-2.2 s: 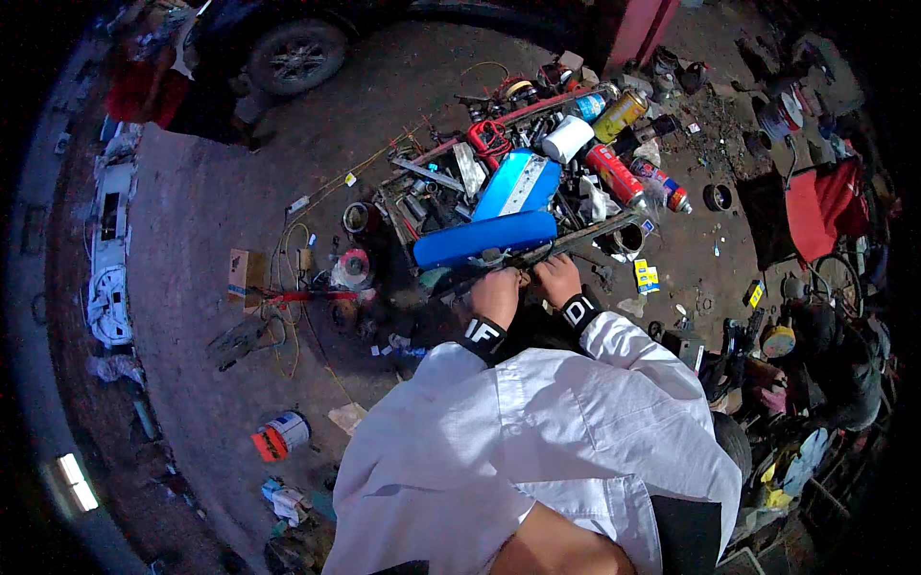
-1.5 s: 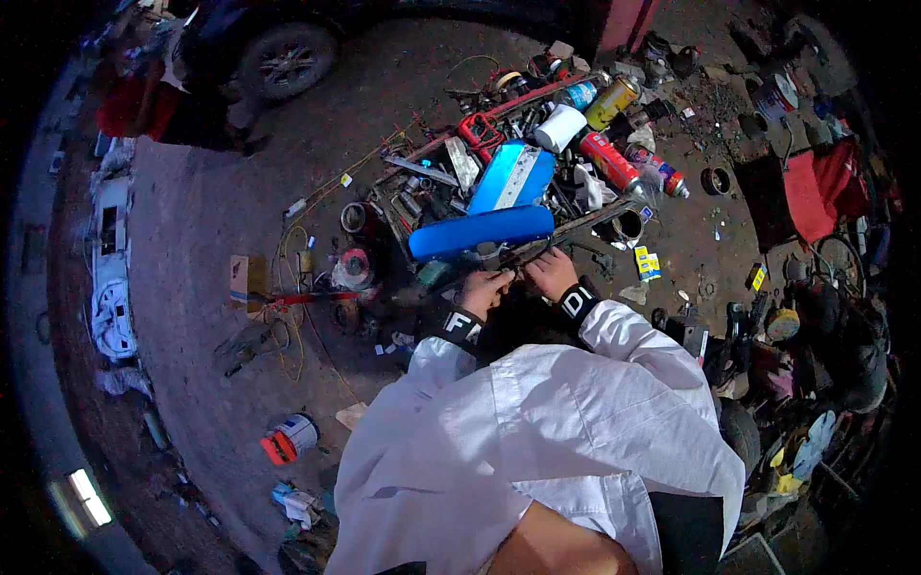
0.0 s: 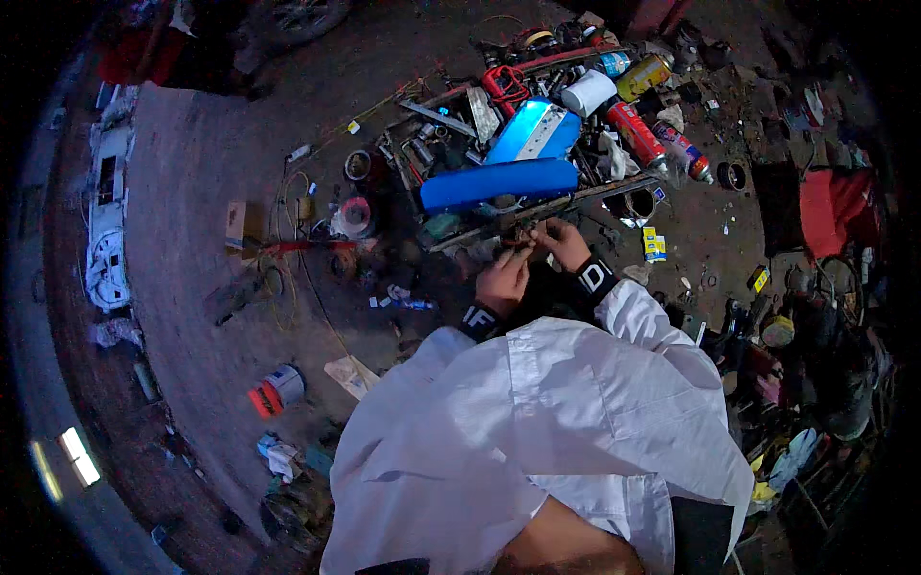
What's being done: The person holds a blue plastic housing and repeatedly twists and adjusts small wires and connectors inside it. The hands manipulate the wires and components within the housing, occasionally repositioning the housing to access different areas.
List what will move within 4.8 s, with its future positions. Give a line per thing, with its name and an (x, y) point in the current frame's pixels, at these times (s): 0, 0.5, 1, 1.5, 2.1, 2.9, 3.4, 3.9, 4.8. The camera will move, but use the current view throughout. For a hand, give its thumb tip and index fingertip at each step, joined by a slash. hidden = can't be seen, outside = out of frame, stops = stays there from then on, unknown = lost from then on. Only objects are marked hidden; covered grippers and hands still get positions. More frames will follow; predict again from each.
left hand: (527, 270)/(532, 253) (529, 243)/(528, 236) (533, 238)/(533, 246) (526, 234)/(523, 232) (538, 234)/(529, 245) (536, 254)/(535, 243) (539, 267)/(547, 256) (527, 283)/(529, 279) (530, 242)/(527, 229)
right hand: (536, 233)/(537, 238) (541, 232)/(546, 230) (543, 237)/(551, 235) (540, 240)/(545, 230) (548, 245)/(550, 239) (544, 221)/(549, 231) (544, 241)/(546, 236) (548, 231)/(559, 238) (550, 236)/(551, 237)

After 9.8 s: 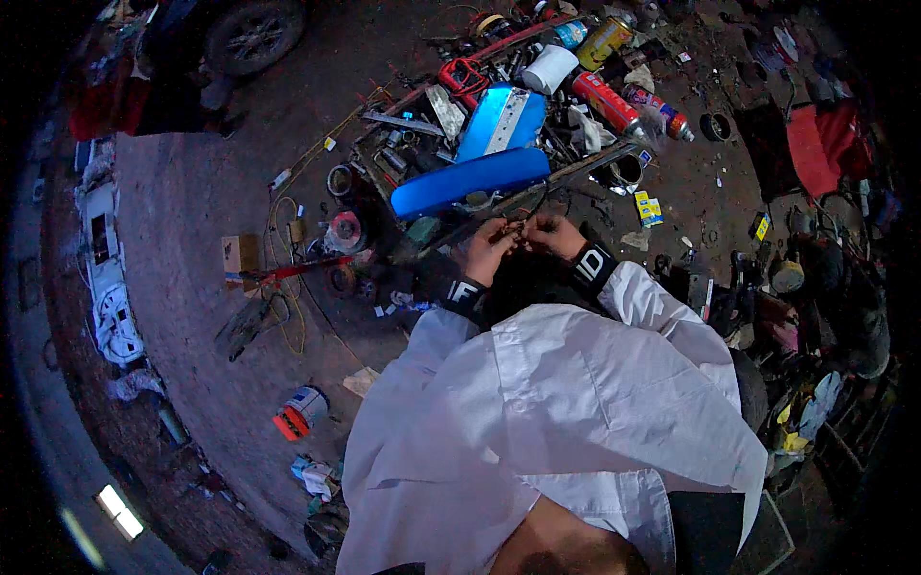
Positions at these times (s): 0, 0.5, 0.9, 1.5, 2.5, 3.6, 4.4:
long blue plastic housing with attached wires: (469, 183) (485, 190) (501, 179) (500, 180) (472, 183) stops
left hand: (515, 236)/(509, 225) (526, 245)/(524, 250) (522, 236)/(523, 239) (526, 236)/(525, 234) (510, 230)/(502, 219) (488, 223)/(494, 234) (486, 222)/(485, 244)
right hand: (524, 234)/(523, 233) (553, 204)/(552, 198) (570, 216)/(577, 211) (540, 226)/(541, 232) (522, 212)/(520, 227) (517, 223)/(521, 233) (506, 232)/(508, 232)

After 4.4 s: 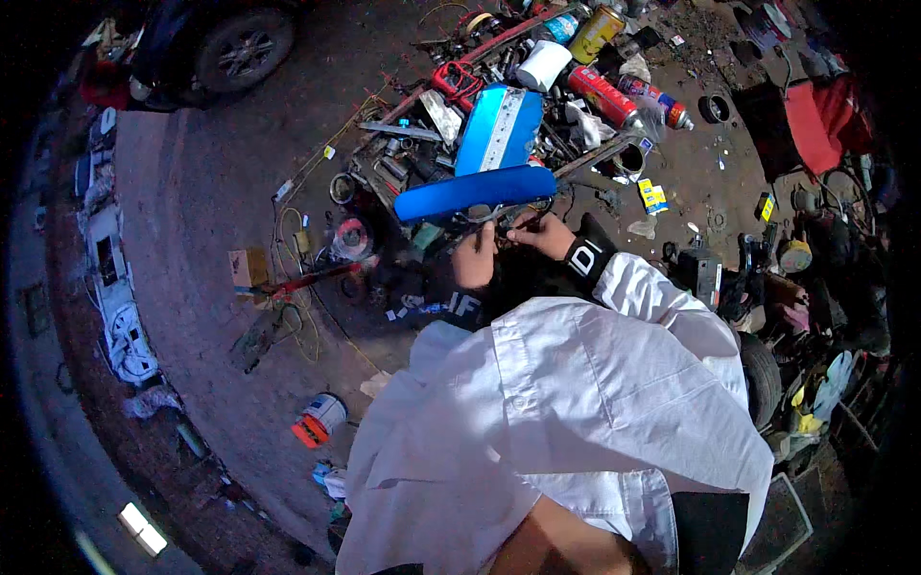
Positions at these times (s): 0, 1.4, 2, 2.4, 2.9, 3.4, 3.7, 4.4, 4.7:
left hand: (490, 227)/(491, 247) (497, 237)/(502, 256) (505, 258)/(500, 252) (495, 243)/(506, 260) (507, 251)/(519, 255) (505, 256)/(499, 252) (499, 248)/(509, 254) (510, 259)/(513, 260) (505, 260)/(503, 257)
right hand: (511, 234)/(513, 233) (507, 234)/(513, 236) (511, 234)/(512, 236) (507, 240)/(512, 239) (514, 243)/(514, 236) (507, 250)/(510, 253) (511, 244)/(518, 241) (510, 244)/(515, 241) (508, 243)/(509, 234)

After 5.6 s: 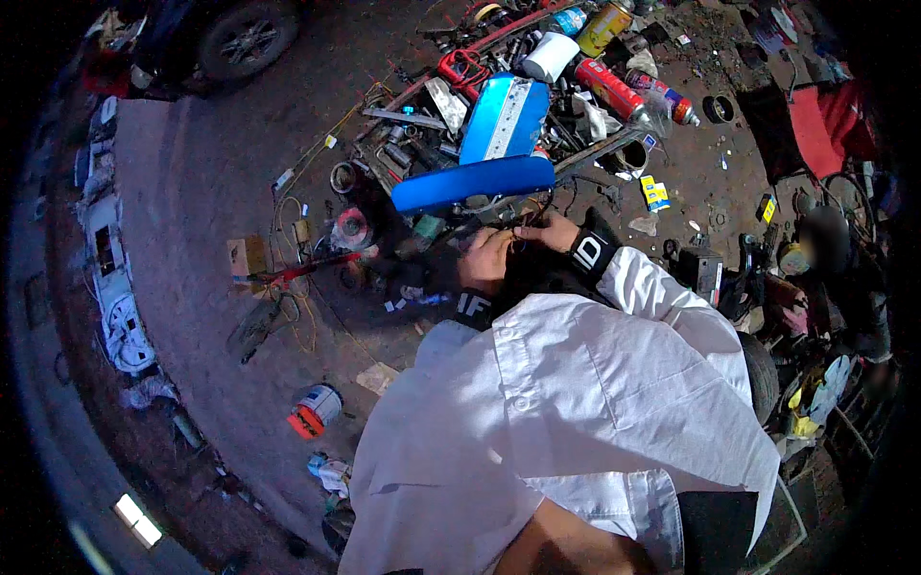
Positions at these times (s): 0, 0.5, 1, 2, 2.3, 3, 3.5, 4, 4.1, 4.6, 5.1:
right hand: (516, 232)/(516, 224) (533, 231)/(534, 232) (517, 241)/(504, 254) (510, 248)/(512, 244) (511, 248)/(512, 242) (510, 251)/(511, 243) (515, 244)/(510, 243) (522, 242)/(506, 251) (524, 242)/(511, 251) (520, 253)/(543, 244) (528, 248)/(530, 238)

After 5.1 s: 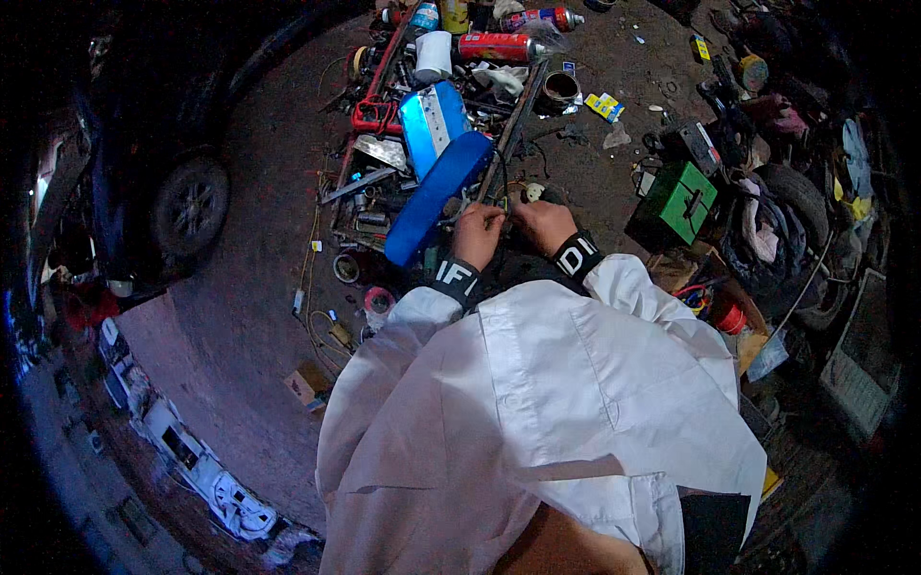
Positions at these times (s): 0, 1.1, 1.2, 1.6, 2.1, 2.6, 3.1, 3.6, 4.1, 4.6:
right hand: (525, 220)/(520, 211) (519, 210)/(510, 227) (515, 210)/(511, 228) (527, 221)/(525, 213) (521, 209)/(525, 226) (520, 219)/(523, 203) (517, 211)/(520, 221) (518, 215)/(522, 203) (517, 213)/(522, 220) (522, 211)/(528, 222)

